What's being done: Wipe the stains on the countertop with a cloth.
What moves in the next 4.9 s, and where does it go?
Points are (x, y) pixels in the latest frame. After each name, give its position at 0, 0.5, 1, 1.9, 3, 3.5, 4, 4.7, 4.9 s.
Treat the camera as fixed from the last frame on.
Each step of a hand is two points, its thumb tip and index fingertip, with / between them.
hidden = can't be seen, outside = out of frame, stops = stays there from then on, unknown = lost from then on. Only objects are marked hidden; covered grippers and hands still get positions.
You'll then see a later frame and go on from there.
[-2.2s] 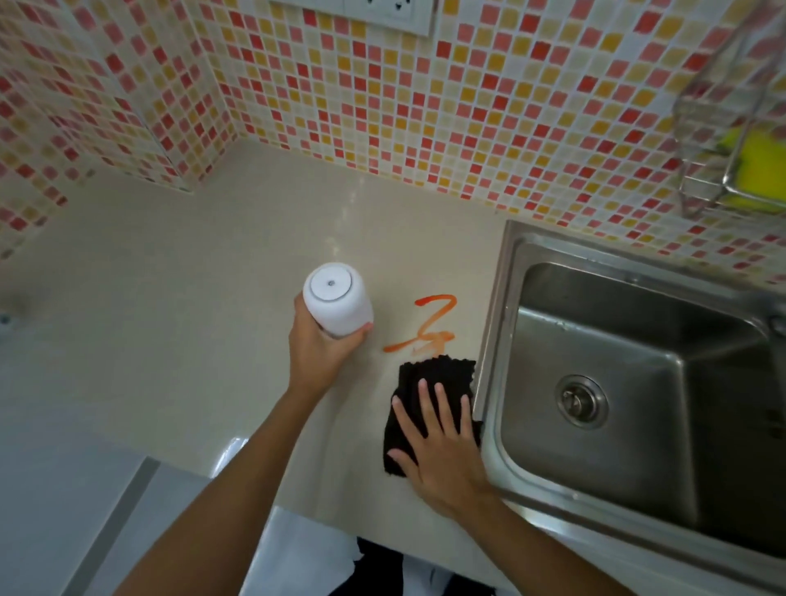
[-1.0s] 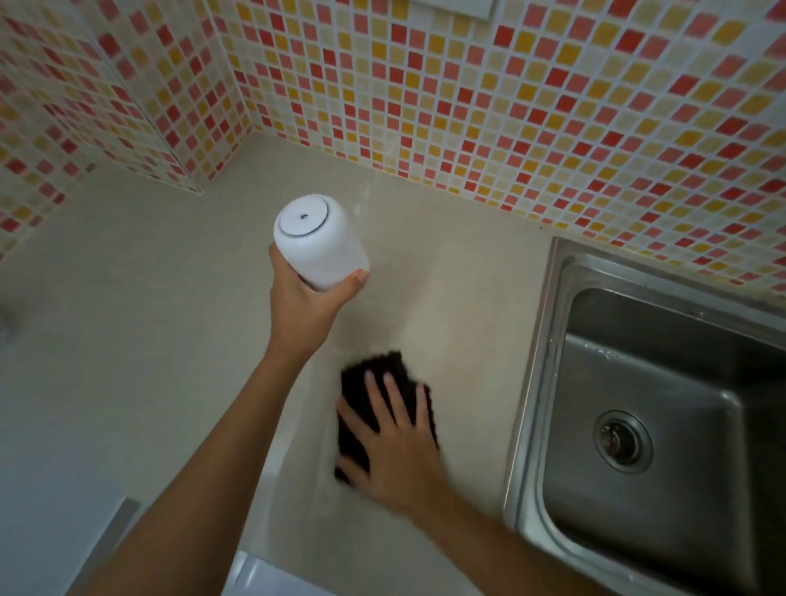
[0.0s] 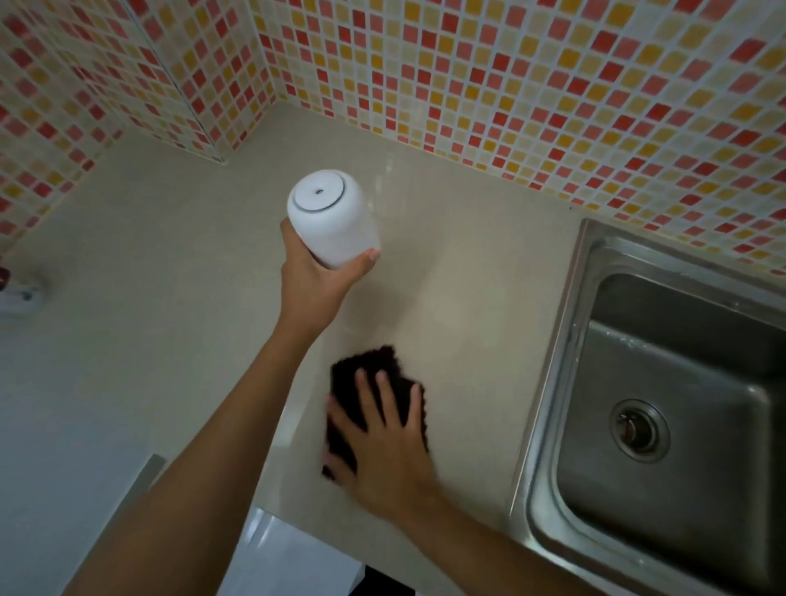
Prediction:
black cloth: (372, 403) (498, 313) (441, 253) (453, 382) (516, 273) (499, 337) (432, 416) (429, 294) (436, 239)
white cylindrical humidifier: (333, 219) (343, 218) (310, 208) (334, 201) (373, 246) (359, 230) (339, 243) (322, 237) (314, 228)
left hand: (373, 252)/(309, 201) (382, 251)/(317, 201) (355, 238)/(287, 193) (377, 237)/(310, 188) (409, 283)/(350, 226) (397, 268)/(333, 207) (380, 279)/(314, 220) (365, 273)/(299, 211) (357, 266)/(292, 203)
right hand: (330, 448)/(337, 393) (455, 331)/(479, 293) (404, 266)/(424, 234) (407, 409)/(422, 362) (476, 283)/(500, 255) (452, 354)/(476, 315) (377, 448)/(398, 393) (382, 316)/(402, 277) (389, 242)/(413, 215)

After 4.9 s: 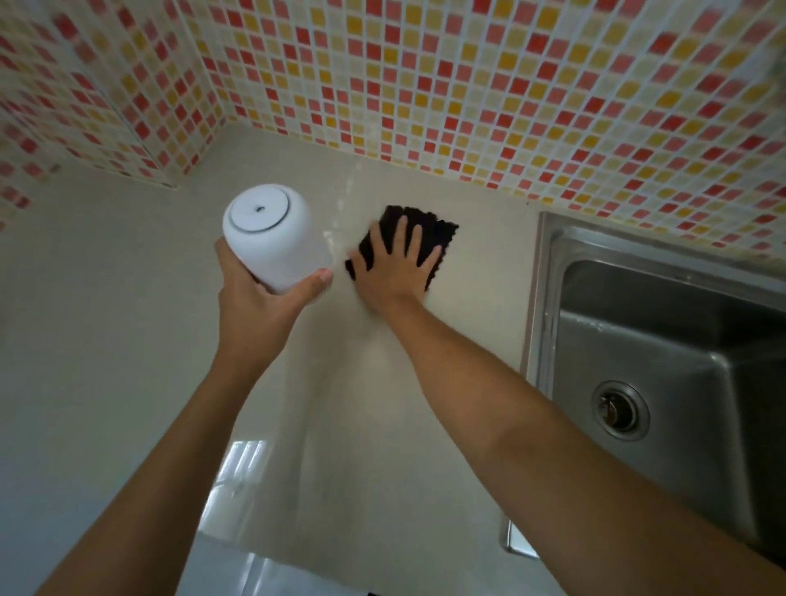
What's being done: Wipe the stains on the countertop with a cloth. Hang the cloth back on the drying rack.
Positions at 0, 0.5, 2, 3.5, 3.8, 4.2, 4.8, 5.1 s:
black cloth: (403, 243) (426, 321) (516, 293) (717, 433) outside outside outside outside
white cylindrical humidifier: (276, 238) (304, 225) (397, 264) (411, 308) stops
left hand: (326, 274)/(251, 217) (348, 259)/(278, 207) (432, 299)/(372, 246) outside/(739, 396) outside outside outside outside
right hand: (356, 251)/(378, 222) (381, 345)/(395, 305) (475, 308)/(495, 276) outside/(695, 362) outside outside outside outside

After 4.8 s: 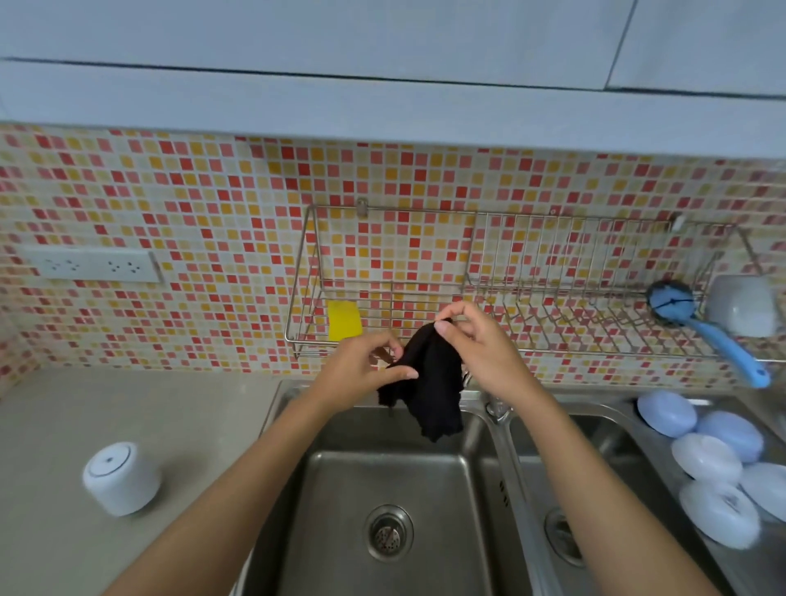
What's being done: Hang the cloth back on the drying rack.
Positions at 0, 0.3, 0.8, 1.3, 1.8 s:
black cloth: (426, 379) (419, 349) (431, 317) (421, 327) (410, 324)
left hand: (417, 371)/(401, 360) (399, 321)/(403, 316) (401, 273)/(406, 277) (392, 298)/(397, 296) (366, 339)/(348, 298)
right hand: (437, 321)/(435, 322) (465, 312)/(462, 311) (463, 264)/(463, 267) (447, 290)/(448, 285) (415, 321)/(405, 308)

